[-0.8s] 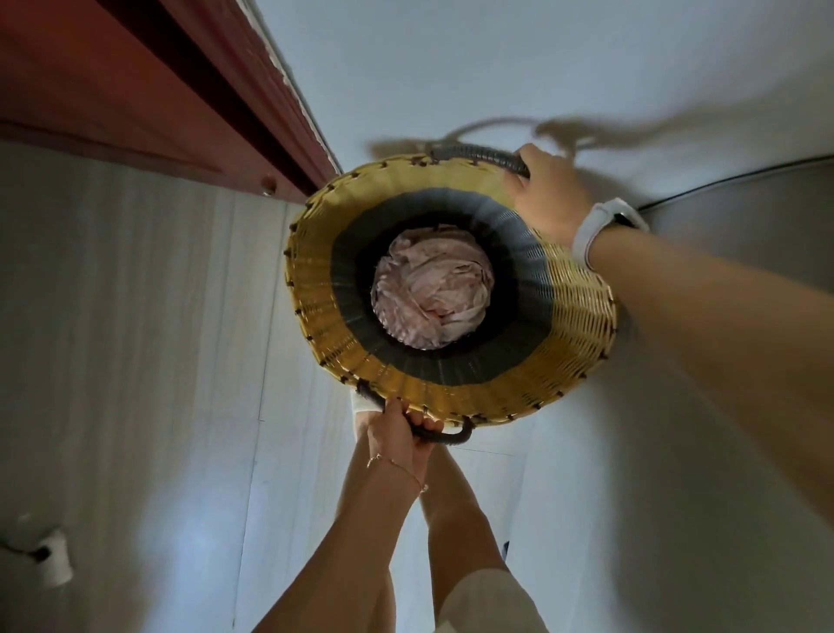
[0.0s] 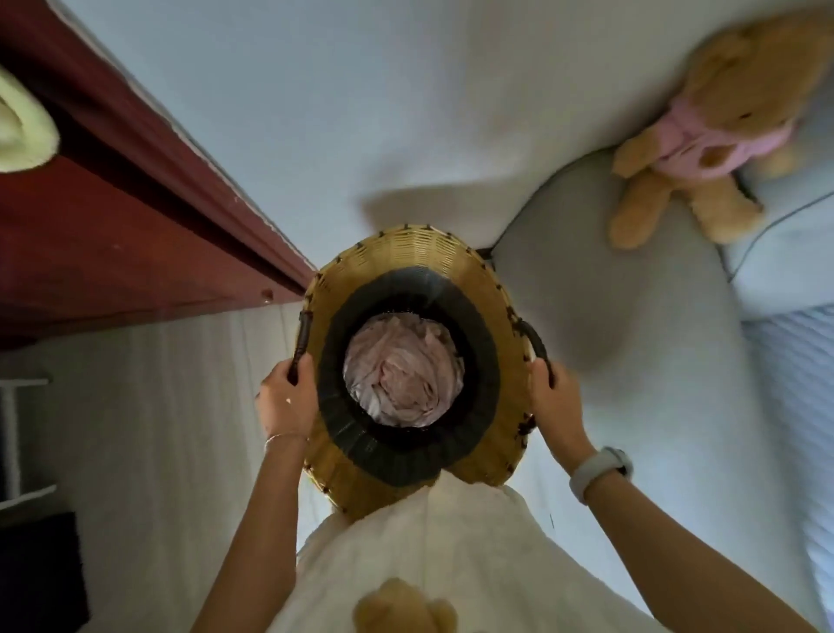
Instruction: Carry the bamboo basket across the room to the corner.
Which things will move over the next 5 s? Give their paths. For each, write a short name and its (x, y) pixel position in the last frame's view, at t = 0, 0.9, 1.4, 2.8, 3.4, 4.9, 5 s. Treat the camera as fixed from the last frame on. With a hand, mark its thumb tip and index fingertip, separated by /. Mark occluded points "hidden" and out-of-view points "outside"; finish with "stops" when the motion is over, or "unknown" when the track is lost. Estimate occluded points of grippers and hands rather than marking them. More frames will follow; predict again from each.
yellow and gray woven bamboo basket with pink cloth: (410, 368) outside outside outside outside outside outside
left hand: (302, 350)/(309, 361) outside outside outside outside outside outside
right hand: (535, 359)/(525, 375) outside outside outside outside outside outside

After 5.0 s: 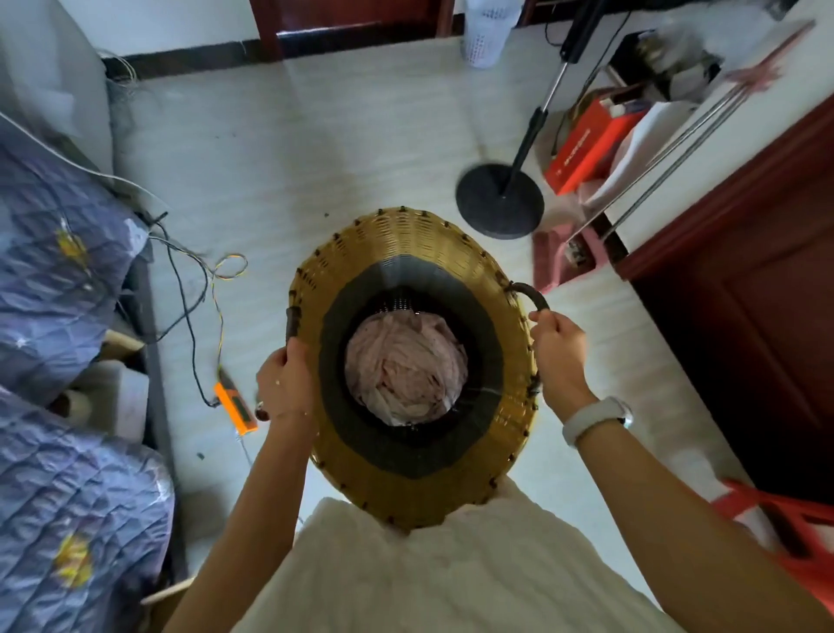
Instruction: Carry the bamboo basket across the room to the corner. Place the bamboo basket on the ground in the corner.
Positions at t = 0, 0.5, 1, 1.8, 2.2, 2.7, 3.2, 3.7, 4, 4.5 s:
yellow and gray woven bamboo basket with pink cloth: (410, 368) (305, 160) (209, 68) outside outside outside outside outside outside outside
left hand: (293, 339)/(312, 357) (204, 137)/(222, 147) (112, 62)/(126, 63) outside outside outside outside outside outside outside
right hand: (544, 309)/(523, 316) (396, 109)/(387, 127) (284, 7)/(282, 31) outside outside outside outside outside outside outside

